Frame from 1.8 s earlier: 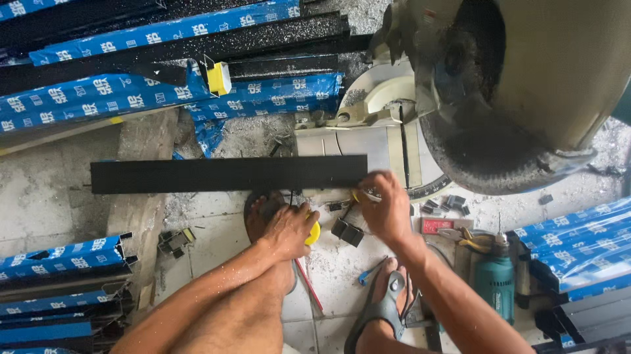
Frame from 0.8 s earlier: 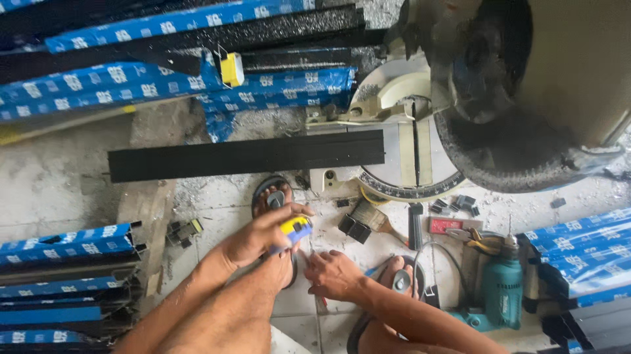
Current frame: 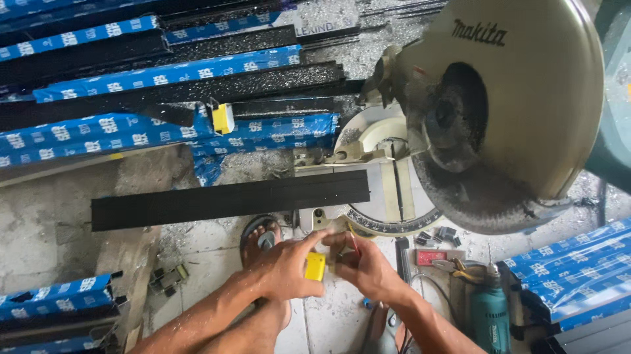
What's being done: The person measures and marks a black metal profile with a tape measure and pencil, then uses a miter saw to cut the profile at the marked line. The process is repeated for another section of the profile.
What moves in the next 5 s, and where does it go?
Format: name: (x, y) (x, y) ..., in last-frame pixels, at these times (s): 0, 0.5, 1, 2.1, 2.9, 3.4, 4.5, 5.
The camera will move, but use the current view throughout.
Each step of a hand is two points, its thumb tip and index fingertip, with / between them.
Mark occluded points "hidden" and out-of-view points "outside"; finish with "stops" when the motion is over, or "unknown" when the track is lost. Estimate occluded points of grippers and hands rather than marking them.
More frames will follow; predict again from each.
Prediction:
yellow tape measure: (314, 267) (259, 242) (264, 241) (263, 241) (264, 241) (264, 240) (273, 264) (307, 280)
red pencil: (355, 246) (403, 194) (397, 195) (387, 216) (380, 208) (381, 205) (327, 293) (318, 349)
left hand: (320, 291)/(333, 228) (279, 211)/(272, 188) (280, 204)/(278, 197) (276, 201)/(276, 197) (277, 202)/(275, 198) (277, 203)/(277, 196) (301, 238)/(299, 206) (332, 269)/(328, 249)
right hand: (331, 267)/(323, 246) (367, 199)/(372, 188) (367, 199)/(374, 185) (348, 203)/(348, 200) (346, 202)/(345, 195) (348, 201)/(343, 194) (330, 297)/(336, 306) (442, 310)/(415, 269)

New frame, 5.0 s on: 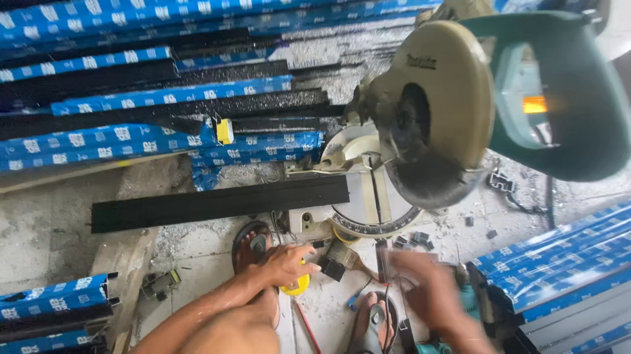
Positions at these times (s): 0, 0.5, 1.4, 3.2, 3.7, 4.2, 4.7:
black metal profile: (221, 204) (221, 206) (274, 194) (240, 200) stops
yellow tape measure: (295, 281) (294, 271) (294, 271) (297, 267) (289, 274) (289, 283) (295, 261)
Makita miter saw: (439, 113) (439, 113) (437, 133) (441, 119) (433, 117) (438, 114) (438, 114)
left hand: (318, 268)/(314, 252) (262, 228)/(255, 199) (305, 207)/(306, 176) (297, 285)/(305, 258) (290, 273)/(303, 261) (299, 283)/(315, 257) (301, 289)/(312, 234)
right hand: (415, 295)/(391, 258) (524, 114)/outside (524, 145)/(582, 43) (497, 133)/(561, 119) (526, 88)/(542, 100) (485, 164)/(498, 162) (346, 243)/(346, 233)

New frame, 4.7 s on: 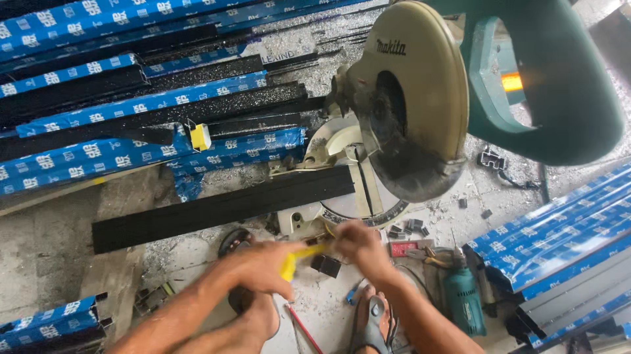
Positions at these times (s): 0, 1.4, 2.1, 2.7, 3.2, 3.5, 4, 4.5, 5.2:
yellow tape measure: (285, 267) (232, 248) (232, 248) (231, 246) (232, 246) (231, 246) (231, 244) (231, 245) (271, 282)
red pencil: (304, 329) (304, 330) (353, 253) (369, 205) (369, 203) (369, 202) (370, 203) (372, 203) (330, 331)
left hand: (292, 298)/(301, 237) (245, 210)/(246, 201) (243, 210)/(246, 205) (241, 206)/(240, 213) (241, 203)/(241, 211) (241, 204)/(242, 212) (241, 205)/(241, 211) (239, 206)/(242, 205) (299, 257)/(295, 253)
right hand: (337, 243)/(336, 232) (314, 327)/(326, 322) (338, 259)/(332, 248) (338, 194)/(333, 191) (338, 194)/(333, 191) (339, 195)/(335, 190) (339, 196)/(335, 190) (340, 196)/(336, 191) (342, 310)/(322, 301)

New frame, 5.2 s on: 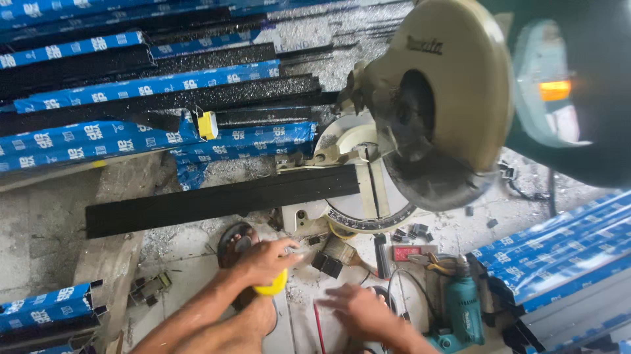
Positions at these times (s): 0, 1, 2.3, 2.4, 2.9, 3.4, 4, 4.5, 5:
black metal profile: (224, 201) (253, 199) (258, 195) stops
yellow tape measure: (270, 279) (288, 270) stops
Makita miter saw: (446, 106) (440, 114) (424, 163) (423, 164) (422, 164) stops
left hand: (300, 255)/(296, 251) (283, 214)/(291, 186) (295, 208)/(300, 181) stops
right hand: (340, 311)/(321, 301) (570, 97)/outside (492, 218)/(553, 162) (490, 219)/(551, 163) (488, 220)/(546, 168) (487, 222)/(547, 170) (486, 222)/(543, 171) (486, 222)/(545, 172) (483, 224)/(538, 177)

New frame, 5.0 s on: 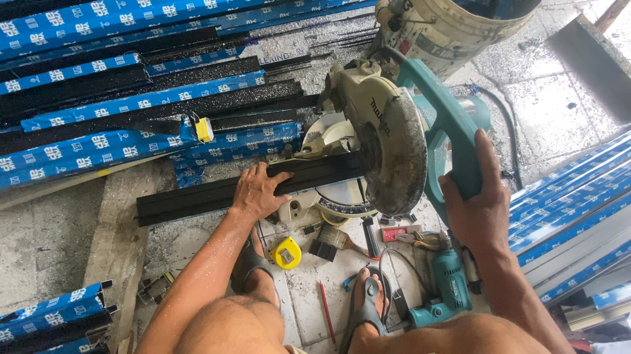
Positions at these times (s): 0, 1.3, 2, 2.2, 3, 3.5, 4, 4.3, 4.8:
left hand: (290, 196)/(291, 173) (289, 195)/(287, 173) (287, 196)/(286, 175) (280, 197)/(279, 177) (287, 196)/(284, 176) stops
right hand: (446, 180)/(481, 134) (443, 185)/(481, 140) (453, 163)/(488, 103) (454, 161)/(488, 99) (447, 174)/(484, 121) (448, 179)/(483, 128) (444, 181)/(481, 133) (442, 183)/(480, 137) (442, 186)/(478, 141)

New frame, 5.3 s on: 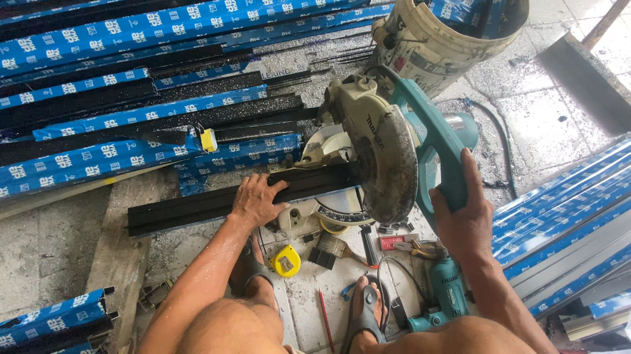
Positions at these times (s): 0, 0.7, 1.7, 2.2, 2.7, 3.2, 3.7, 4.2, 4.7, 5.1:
black metal profile: (246, 198) (247, 198) (257, 229) (179, 286) (177, 282) (181, 257) (190, 260) (183, 270) (214, 267) (229, 266)
Makita miter saw: (385, 157) (392, 129) (386, 120) stops
teal electric drill: (449, 288) (449, 288) (449, 288) (449, 288) (449, 288) (449, 288) (448, 293) (441, 296) (464, 350) outside
left hand: (287, 203)/(284, 185) (288, 207)/(289, 183) (266, 251)/(257, 206) (208, 311)/(172, 273) (213, 280)/(178, 264) (203, 266)/(162, 238) (209, 273)/(170, 245) (203, 279)/(165, 262) (235, 271)/(206, 248) (244, 278)/(217, 243)
right hand: (435, 195)/(467, 152) (452, 124)/(492, 50) (403, 318)/(404, 314) (335, 311)/(334, 297) (340, 286)/(342, 263) (435, 332)/(436, 322) (443, 320)/(457, 306) (431, 300)/(460, 266) (444, 312)/(464, 283) (417, 262)/(422, 253)

